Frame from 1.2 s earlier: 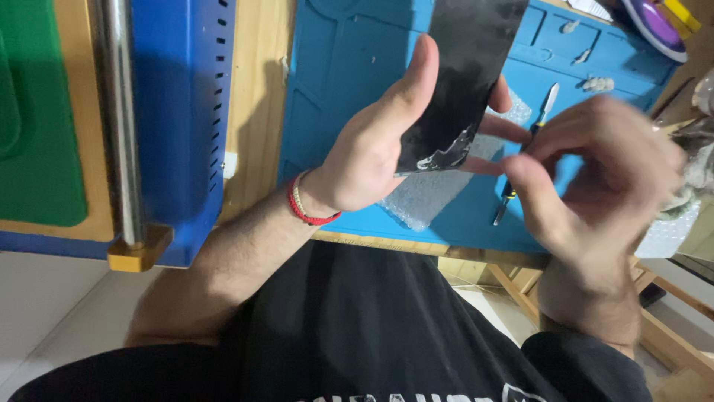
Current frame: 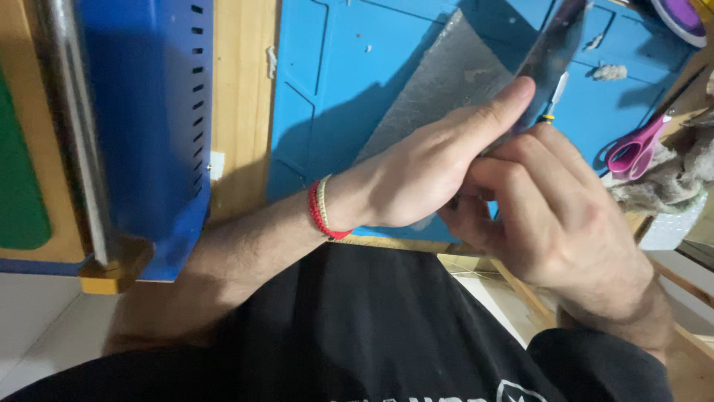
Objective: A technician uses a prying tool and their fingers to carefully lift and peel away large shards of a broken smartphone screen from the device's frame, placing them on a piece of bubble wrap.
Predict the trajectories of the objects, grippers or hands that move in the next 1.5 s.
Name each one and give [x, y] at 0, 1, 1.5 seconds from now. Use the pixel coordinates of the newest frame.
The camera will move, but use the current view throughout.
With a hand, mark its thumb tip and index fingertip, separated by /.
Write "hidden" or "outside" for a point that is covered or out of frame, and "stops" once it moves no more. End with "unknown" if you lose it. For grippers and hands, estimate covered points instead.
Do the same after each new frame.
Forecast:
cracked black smartphone screen: [538, 87] [506, 88] [512, 86]
left hand: [523, 89]/[493, 163] [489, 63]/[536, 116] [494, 72]/[486, 173]
right hand: [464, 174]/[481, 190] [447, 170]/[457, 171] [450, 168]/[454, 175]

